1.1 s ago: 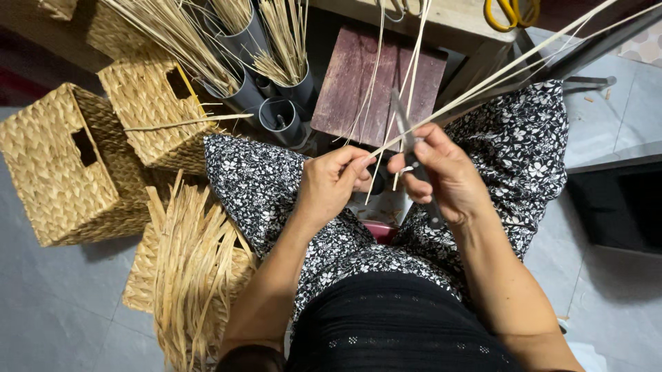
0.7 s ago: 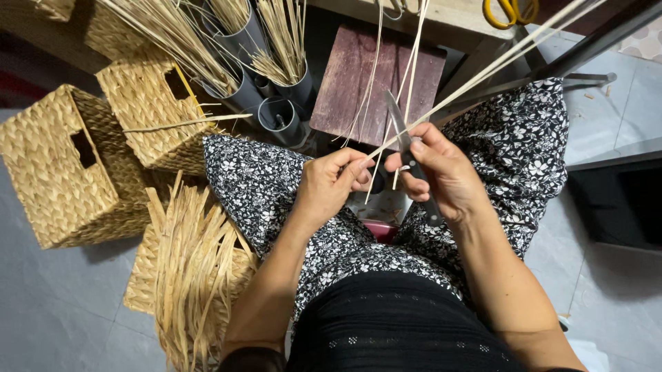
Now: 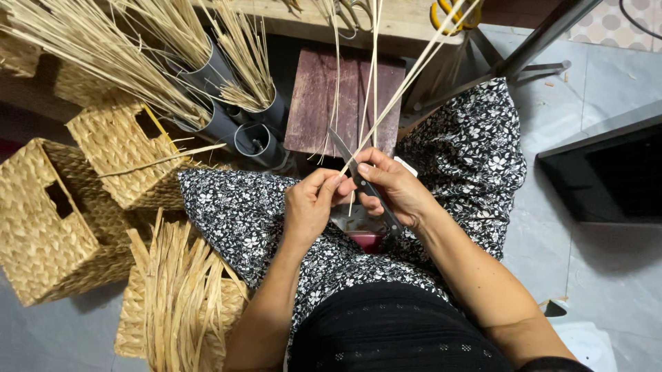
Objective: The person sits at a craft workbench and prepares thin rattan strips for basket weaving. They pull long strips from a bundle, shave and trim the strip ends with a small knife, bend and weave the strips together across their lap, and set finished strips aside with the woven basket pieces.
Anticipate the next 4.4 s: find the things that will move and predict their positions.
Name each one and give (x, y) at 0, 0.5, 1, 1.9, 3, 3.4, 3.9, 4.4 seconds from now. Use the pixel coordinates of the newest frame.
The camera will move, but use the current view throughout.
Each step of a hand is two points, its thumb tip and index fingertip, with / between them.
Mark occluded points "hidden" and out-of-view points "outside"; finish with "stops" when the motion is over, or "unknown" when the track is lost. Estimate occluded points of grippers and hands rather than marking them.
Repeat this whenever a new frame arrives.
small knife: (361, 181) (353, 194) (352, 221) (373, 171) (371, 170) (409, 140) (452, 151) (396, 164)
long thin rattan strip: (403, 88) (373, 110) (335, 90) (337, 73) (291, 76) (255, 225) (256, 208) (250, 204)
left hand: (337, 176)/(341, 176) (319, 166)/(313, 158) (333, 158)/(339, 157) (353, 132)/(351, 122) (338, 129)/(335, 120) (328, 188)/(327, 178) (395, 174)/(395, 151) (365, 160)/(365, 152)
right hand: (364, 166)/(358, 164) (349, 182)/(345, 182) (335, 199)/(333, 198) (366, 162)/(359, 160) (358, 167)/(358, 169) (392, 147)/(390, 149) (417, 158)/(418, 157) (380, 169)/(378, 173)

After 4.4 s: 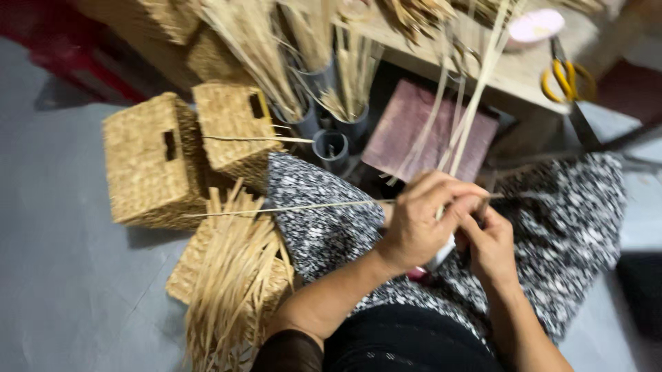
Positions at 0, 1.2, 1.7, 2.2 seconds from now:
small knife: (480, 212) (603, 209) hidden hidden
long thin rattan strip: (336, 205) (347, 140) (361, 179) (329, 108)
left hand: (475, 198)/(477, 191) (390, 101)/(397, 84) (378, 149)/(380, 149) (316, 76)/(324, 72)
right hand: (462, 212)/(457, 215) (591, 196)/(585, 207) unknown

